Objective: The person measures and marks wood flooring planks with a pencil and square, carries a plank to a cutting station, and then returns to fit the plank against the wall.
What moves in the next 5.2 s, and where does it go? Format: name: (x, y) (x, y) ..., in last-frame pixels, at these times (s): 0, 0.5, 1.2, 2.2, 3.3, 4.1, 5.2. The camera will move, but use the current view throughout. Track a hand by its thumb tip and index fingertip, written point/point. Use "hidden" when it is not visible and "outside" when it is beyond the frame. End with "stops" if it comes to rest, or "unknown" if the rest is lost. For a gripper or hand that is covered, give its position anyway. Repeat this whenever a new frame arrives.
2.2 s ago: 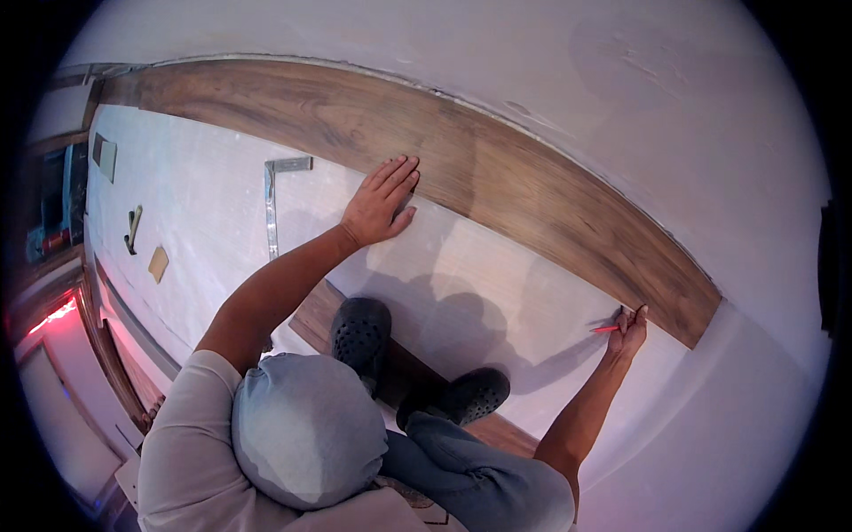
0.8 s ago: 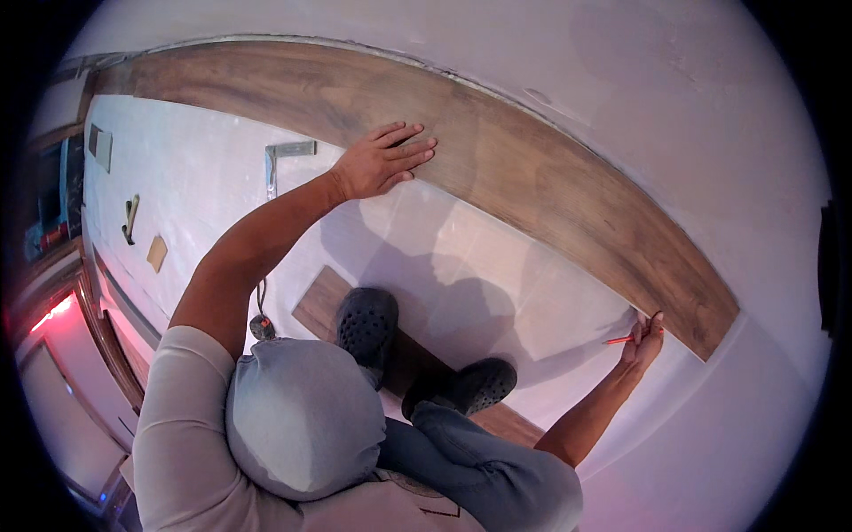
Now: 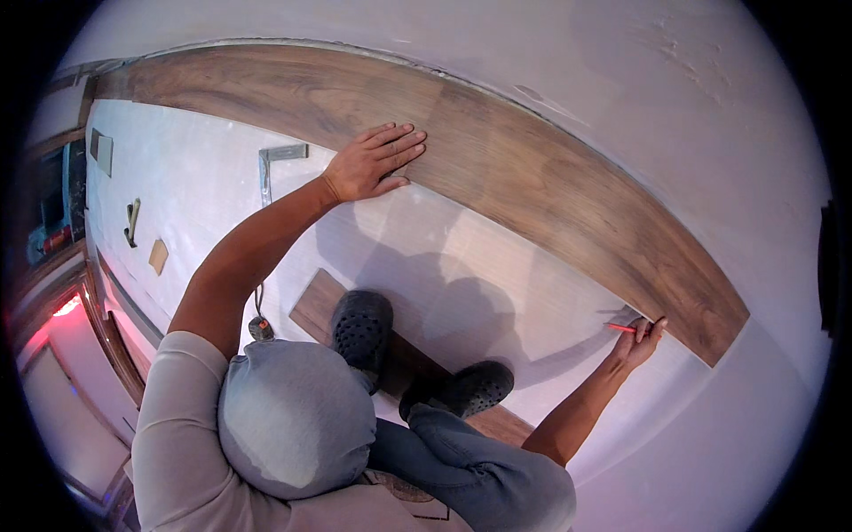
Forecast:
red pencil: (622, 327) (615, 338) hidden (613, 341) (579, 344) (593, 299) (619, 312)
long wood flooring plank: (479, 149) (479, 150) (525, 177) (480, 134) (439, 108) (488, 119) (488, 119)
left hand: (406, 181)/(422, 144) (405, 180)/(422, 142) (396, 172)/(410, 135) (411, 169)/(426, 129) (384, 156)/(362, 104) (362, 157)/(342, 111) (427, 202)/(437, 151)
right hand: (666, 321)/(661, 319) (657, 305)/(646, 303) (647, 296)/(632, 299) (650, 295)/(633, 305) (566, 213)/(572, 179) (590, 306)/(601, 299) (618, 318)/(636, 309)

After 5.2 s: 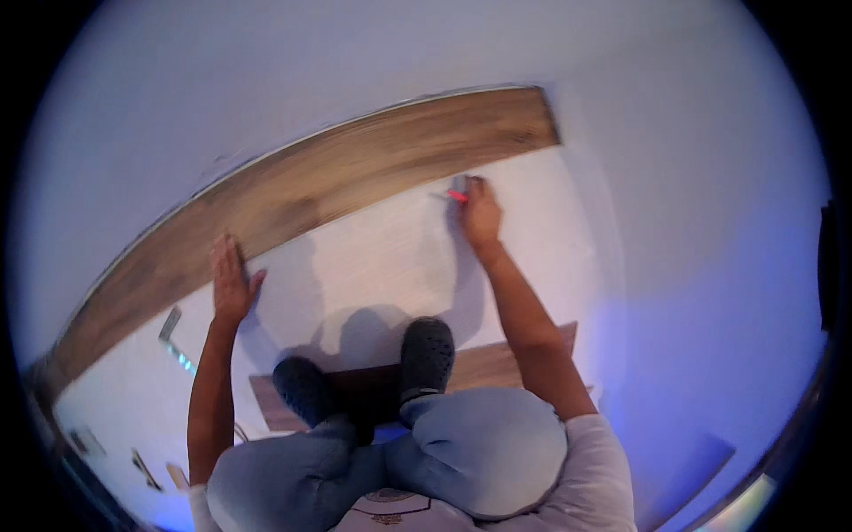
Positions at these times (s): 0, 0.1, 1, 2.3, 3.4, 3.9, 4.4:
red pencil: (458, 197) (447, 189) (466, 199) (368, 300) (405, 172) (402, 174) (448, 167)
red and black tape measure: hidden hidden (234, 439) (326, 328) (348, 217) (347, 217) (398, 193)
left hand: (260, 274)/(232, 241) (260, 275)/(234, 243) (262, 430)/(239, 423) (319, 326)/(321, 324) (223, 247)/(227, 251) (226, 248)/(225, 242) (226, 259)/(223, 259)
right hand: (463, 201)/(466, 180) (462, 193)/(460, 169) (466, 205)/(461, 187) (363, 309)/(356, 287) (401, 179)/(407, 171) (398, 182)/(398, 169) (441, 178)/(445, 160)

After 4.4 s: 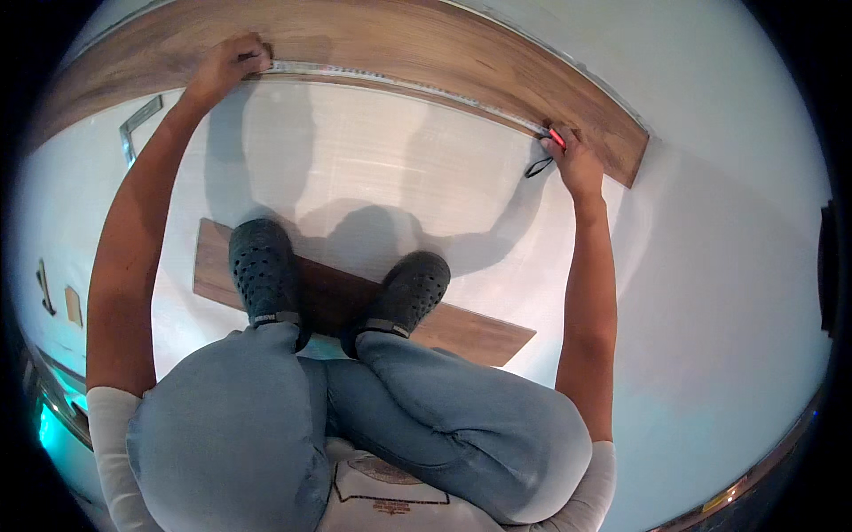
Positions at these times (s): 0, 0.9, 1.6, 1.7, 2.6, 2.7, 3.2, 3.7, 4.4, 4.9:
red pencil: (558, 138) (566, 146) (562, 143) (559, 144) (525, 119) (523, 120) (554, 168) (533, 154) stops
red and black tape measure: (555, 137) (570, 146) (566, 148) (565, 147) (570, 163) stops
left hand: (266, 61)/(261, 59) (254, 60)/(251, 57) (251, 57)/(245, 57) (252, 58)/(246, 57) (248, 59)/(244, 60) (248, 59)/(242, 61) (250, 60)/(245, 60) (248, 60)/(241, 61) (246, 61)/(243, 61) (252, 60)/(250, 59)
right hand: (546, 142)/(558, 130) (564, 152)/(571, 130) (563, 152)/(567, 126) (563, 153)/(566, 128) (527, 121)/(527, 118) (525, 120)/(524, 116) (558, 146)/(535, 136) (512, 131)/(515, 131) stops

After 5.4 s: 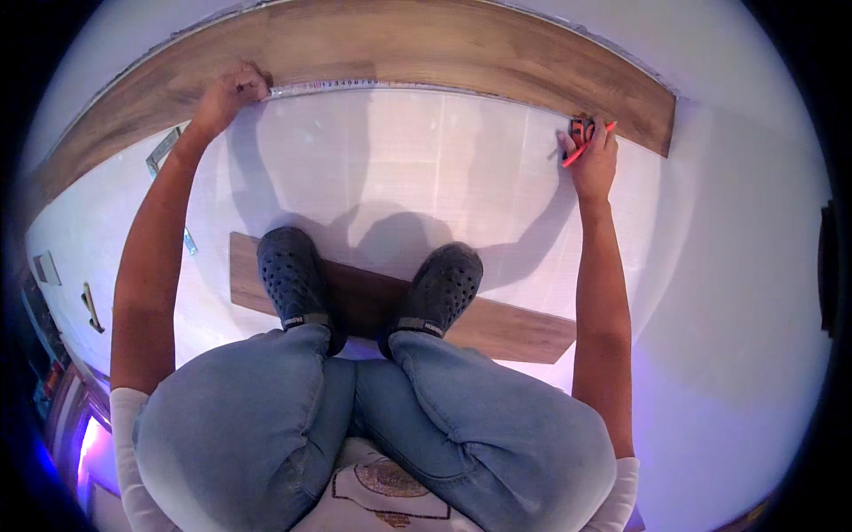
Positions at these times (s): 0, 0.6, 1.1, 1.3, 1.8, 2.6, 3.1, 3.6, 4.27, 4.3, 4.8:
red pencil: (587, 144) (534, 208) (507, 301) (472, 355) (420, 373) (363, 423) (349, 405) (341, 422) (496, 507) (507, 507) (672, 460)
red and black tape measure: (583, 130) (525, 195) (510, 291) (485, 348) (434, 376) (429, 384) (429, 384) (429, 384) (429, 384) (429, 384) hidden
short wood plank with grey underside: hidden hidden hidden hidden (387, 455) (387, 455) (375, 447) (385, 454) (575, 464) (587, 460) (712, 400)
left hand: (258, 92)/(258, 90) (207, 186)/(206, 190) (327, 177)/(333, 164) (327, 152)/(326, 152) (319, 131)/(315, 137) (322, 118)/(321, 121) (321, 100)/(320, 103) (307, 110)/(305, 112) (503, 299)/(484, 291) (515, 306)/(499, 301) (488, 294)/(525, 252)
right hand: (572, 132)/(595, 120) (520, 206)/(528, 185) (493, 295)/(517, 284) (467, 343)/(488, 344) (417, 367)/(431, 372) (375, 415)/(368, 425) (349, 409)/(356, 420) (342, 427)/(350, 430) (521, 488)/(530, 483) (532, 485)/(541, 480) (684, 419)/(690, 396)

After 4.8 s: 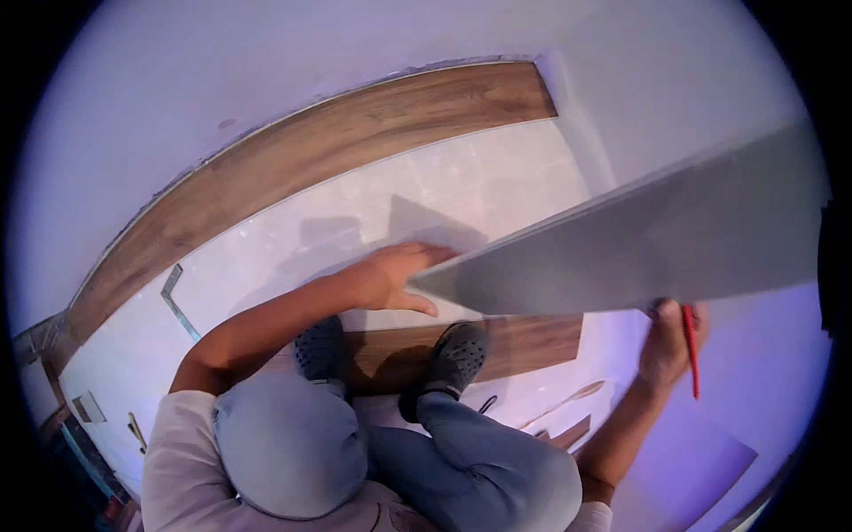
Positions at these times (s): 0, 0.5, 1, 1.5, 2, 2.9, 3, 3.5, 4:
red pencil: (692, 348) (545, 253) (539, 204) (529, 188) (535, 194) (433, 169) (430, 170) (428, 174) (470, 178)
short wood plank with grey underside: (639, 246) (499, 195) (503, 176) (499, 170) (500, 173) (466, 168) (465, 168) (465, 169) (459, 173)
left hand: (427, 296)/(441, 254) (402, 269)/(421, 239) (375, 239)/(365, 233) (375, 226)/(370, 218) (383, 211)/(371, 211) stops
right hand: (668, 300)/(666, 277) (548, 221)/(529, 201) (533, 189)/(537, 188) (529, 190)/(533, 205) (536, 196)/(543, 210) (408, 165)/(410, 164) (406, 165)/(409, 164) (405, 168)/(409, 166) (450, 156)/(440, 157)

